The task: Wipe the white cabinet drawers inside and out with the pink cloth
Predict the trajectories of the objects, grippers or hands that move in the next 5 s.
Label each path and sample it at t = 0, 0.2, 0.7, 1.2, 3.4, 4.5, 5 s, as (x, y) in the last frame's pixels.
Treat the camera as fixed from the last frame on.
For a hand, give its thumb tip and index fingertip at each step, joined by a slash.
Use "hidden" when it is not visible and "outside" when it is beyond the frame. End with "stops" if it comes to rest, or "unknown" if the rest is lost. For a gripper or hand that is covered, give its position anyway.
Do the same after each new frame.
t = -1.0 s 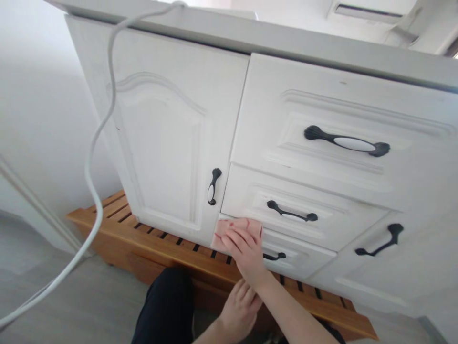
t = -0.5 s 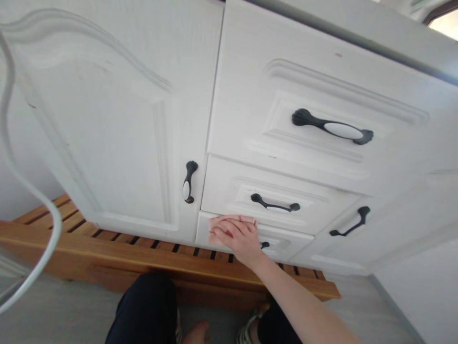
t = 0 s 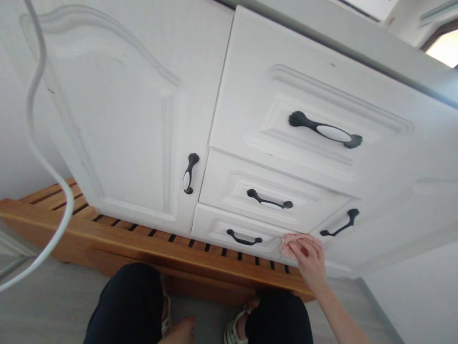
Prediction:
pink cloth: (297, 246) (278, 278) (200, 215) (218, 234) (222, 249) (271, 272) (232, 327)
right hand: (298, 251)/(288, 243) (290, 274)/(273, 264) (188, 228)/(181, 222) (213, 243)/(204, 235) (224, 256)/(215, 249) (278, 274)/(270, 265) (241, 338)/(236, 318)

